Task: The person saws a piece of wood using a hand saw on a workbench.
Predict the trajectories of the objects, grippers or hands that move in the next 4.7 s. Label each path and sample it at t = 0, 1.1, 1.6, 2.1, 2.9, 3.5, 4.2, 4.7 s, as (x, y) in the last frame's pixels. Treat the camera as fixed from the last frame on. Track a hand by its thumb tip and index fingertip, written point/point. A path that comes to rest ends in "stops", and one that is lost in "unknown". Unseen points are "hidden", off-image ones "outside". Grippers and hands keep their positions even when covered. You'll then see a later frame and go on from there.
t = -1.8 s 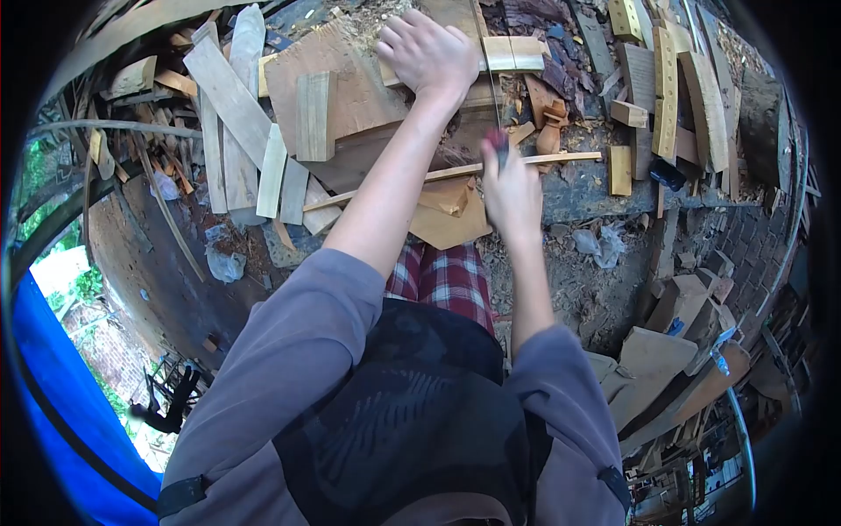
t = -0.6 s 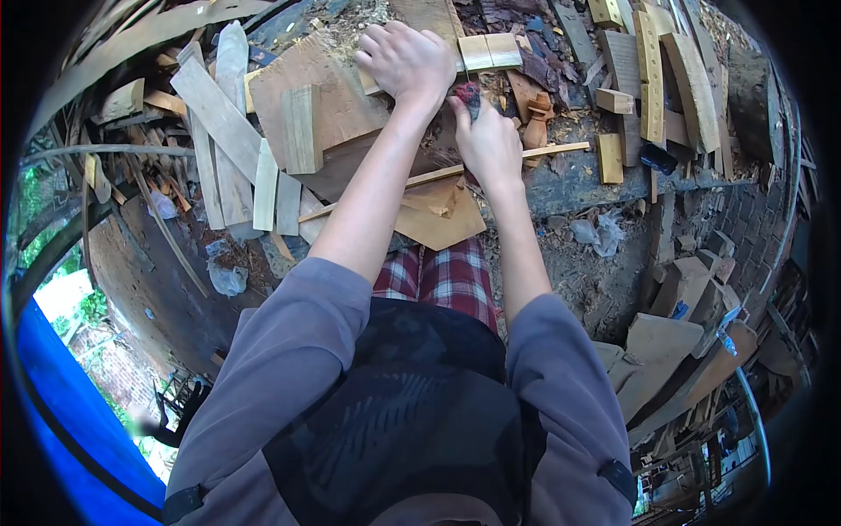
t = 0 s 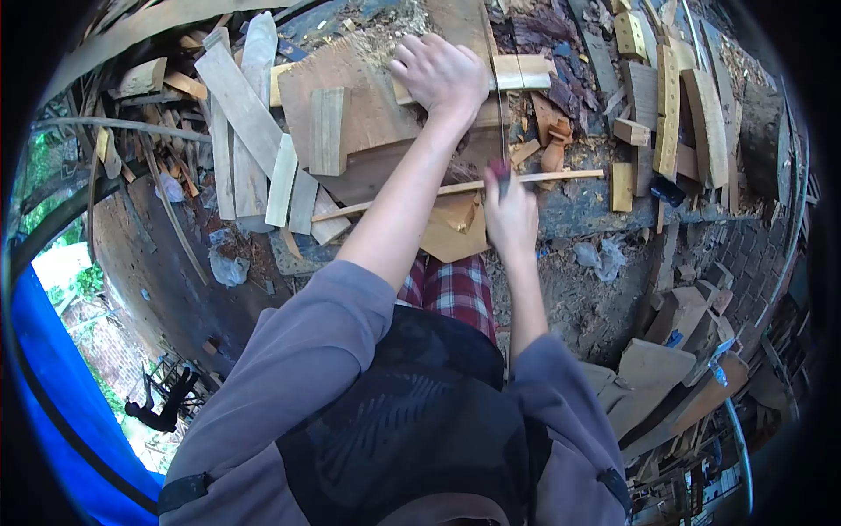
hand saw with cloth-wrapped handle: (501, 151) (508, 144) (531, 186) (567, 169) (514, 154) (507, 123) (499, 90) (502, 100)
pale wood strip with saw cuts: (473, 76) (471, 76) (469, 76) (474, 75) (471, 48) stops
left hand: (450, 47)/(432, 48) (451, 49)/(432, 49) (450, 51)/(433, 39) (488, 76)/(458, 61) (449, 25)/(436, 5) (449, 24)/(433, 2) (453, 22)/outside (453, 22)/outside
right hand: (489, 168)/(502, 169) (493, 167)/(504, 172) (525, 216)/(542, 228) (548, 199)/(567, 204) (502, 181)/(519, 181) (500, 148)/(518, 155) (492, 117)/(516, 144) (493, 129)/(518, 149)

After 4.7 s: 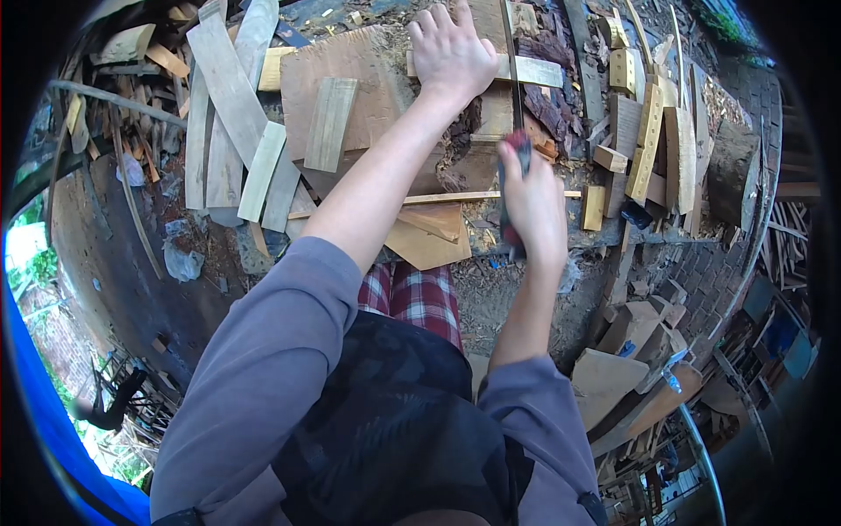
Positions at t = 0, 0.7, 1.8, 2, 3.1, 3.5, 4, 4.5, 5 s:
hand saw with cloth-wrapped handle: (518, 121) (514, 118) (512, 137) (513, 94) (512, 151) (513, 165) (510, 153) (513, 181) (549, 209)
pale wood strip with saw cuts: (486, 64) (487, 63) (487, 65) (486, 63) (488, 67) (491, 61) (491, 60) (491, 56) (494, 84)
left hand: (480, 36)/outside (476, 34)/outside (478, 34)/outside (478, 33)/outside (473, 32)/(449, 4) (473, 25)/outside (476, 25)/(450, 0) (475, 22)/outside (487, 72)/(467, 39)
right hand: (509, 147)/(522, 168) (499, 139)/(508, 150) (498, 155)/(502, 167) (500, 119)/(506, 137) (497, 166)/(502, 174) (500, 179)/(500, 186) (496, 166)/(497, 171) (502, 196)/(501, 213) (540, 229)/(540, 227)

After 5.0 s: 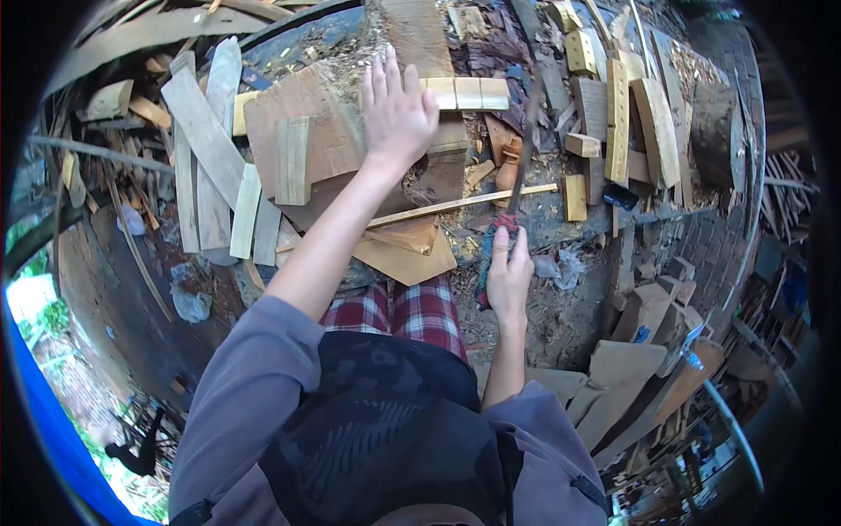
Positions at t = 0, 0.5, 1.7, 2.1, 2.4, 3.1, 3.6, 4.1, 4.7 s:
hand saw with cloth-wrapped handle: (513, 206) (535, 275) (564, 418) (589, 394) (577, 379) (556, 321) (468, 198) (481, 156) (468, 182)
pale wood strip with saw cuts: (436, 95) (442, 97) hidden (454, 112) (421, 110) (389, 126) (405, 117) (421, 103) (422, 103)
left hand: (426, 84)/(403, 56) (417, 111)/(413, 73) (463, 171)/(463, 127) (460, 165)/(459, 120) (432, 145)/(424, 101) (387, 145)/(377, 104) (378, 91)/(340, 80) (394, 79)/(360, 50) (389, 76)/(366, 45)
right hand: (504, 228)/(508, 226) (526, 296)/(532, 294) (546, 433)/(552, 413) (573, 408)/(572, 397) (562, 396)/(562, 383) (539, 348)/(555, 328) (463, 226)/(484, 213) (474, 182)/(486, 180) (462, 201)/(474, 206)

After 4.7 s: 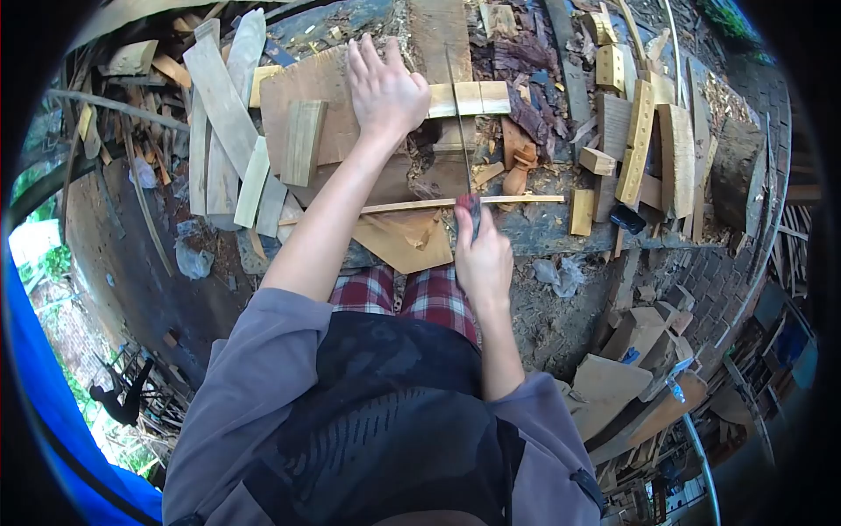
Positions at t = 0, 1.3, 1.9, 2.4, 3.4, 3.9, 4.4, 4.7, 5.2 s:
hand saw with cloth-wrapped handle: (469, 185) (472, 217) (471, 138) (472, 142) (508, 187) (516, 196) (512, 183) (517, 186) (521, 201)
pale wood strip with saw cuts: (435, 100) (434, 100) (442, 101) (443, 107) (464, 100) (474, 97) stops
right hand: (459, 204)/(473, 209) (456, 235)/(475, 230) (464, 167)/(481, 172) (464, 171)/(478, 175) (498, 204)/(508, 220) (506, 211)/(519, 230) (507, 199)/(515, 226) (511, 202)/(521, 229) (514, 221)/(524, 245)

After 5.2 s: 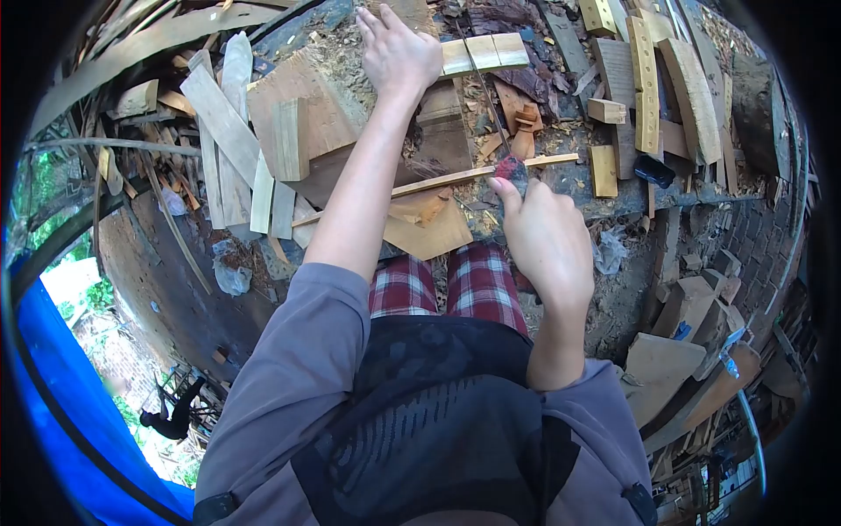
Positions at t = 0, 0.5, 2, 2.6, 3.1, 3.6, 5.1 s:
hand saw with cloth-wrapped handle: (506, 149) (501, 148) (492, 120) (497, 136) (489, 105) (500, 141) (471, 71)
right hand: (499, 170)/(524, 200) (490, 162)/(512, 173) (480, 150)/(510, 176) (506, 184)/(516, 143) (497, 139)/(509, 112) (513, 181)/(525, 146) (485, 108)/(500, 80)

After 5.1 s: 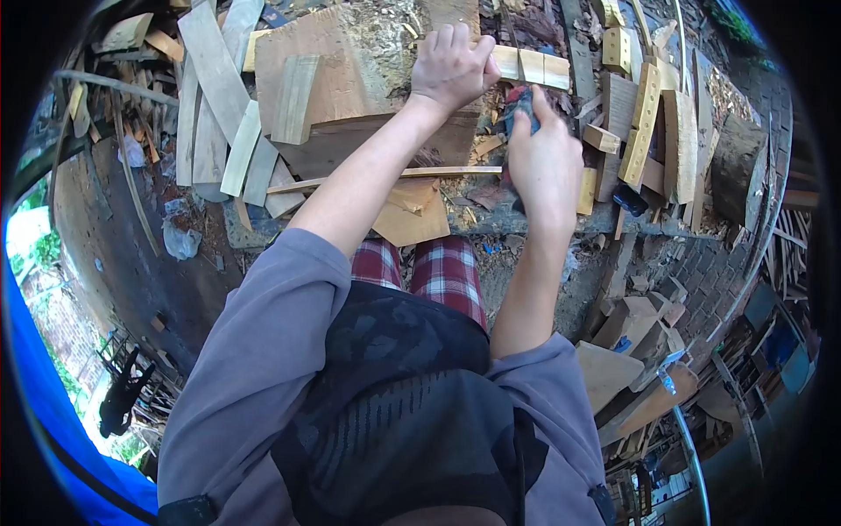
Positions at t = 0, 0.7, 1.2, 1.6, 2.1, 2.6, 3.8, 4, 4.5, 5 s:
hand saw with cloth-wrapped handle: (520, 82) (541, 149) (539, 153) (535, 162) (533, 133) (528, 92) (534, 157) (534, 120) (530, 97) (543, 70)
pale wood strip with saw cuts: (497, 62) (498, 59) (499, 59) (501, 61) (501, 61) (503, 63) (500, 60) (500, 59) (501, 65) (505, 79)
left hand: (486, 58)/(481, 46) (486, 56)/(480, 43) (485, 56)/(481, 43) (487, 57)/(479, 47) (485, 58)/(480, 44) (489, 58)/(481, 48) (486, 56)/(479, 41) (487, 56)/(480, 43) (493, 63)/(477, 48) (489, 96)/(496, 58)
right hand: (526, 120)/(541, 97) (544, 186)/(552, 158) (540, 177)/(551, 148) (533, 189)/(545, 159) (537, 165)/(546, 139) (527, 134)/(538, 112) (529, 193)/(543, 164) (534, 158)/(546, 130) (529, 131)/(548, 118) (538, 102)/(547, 107)

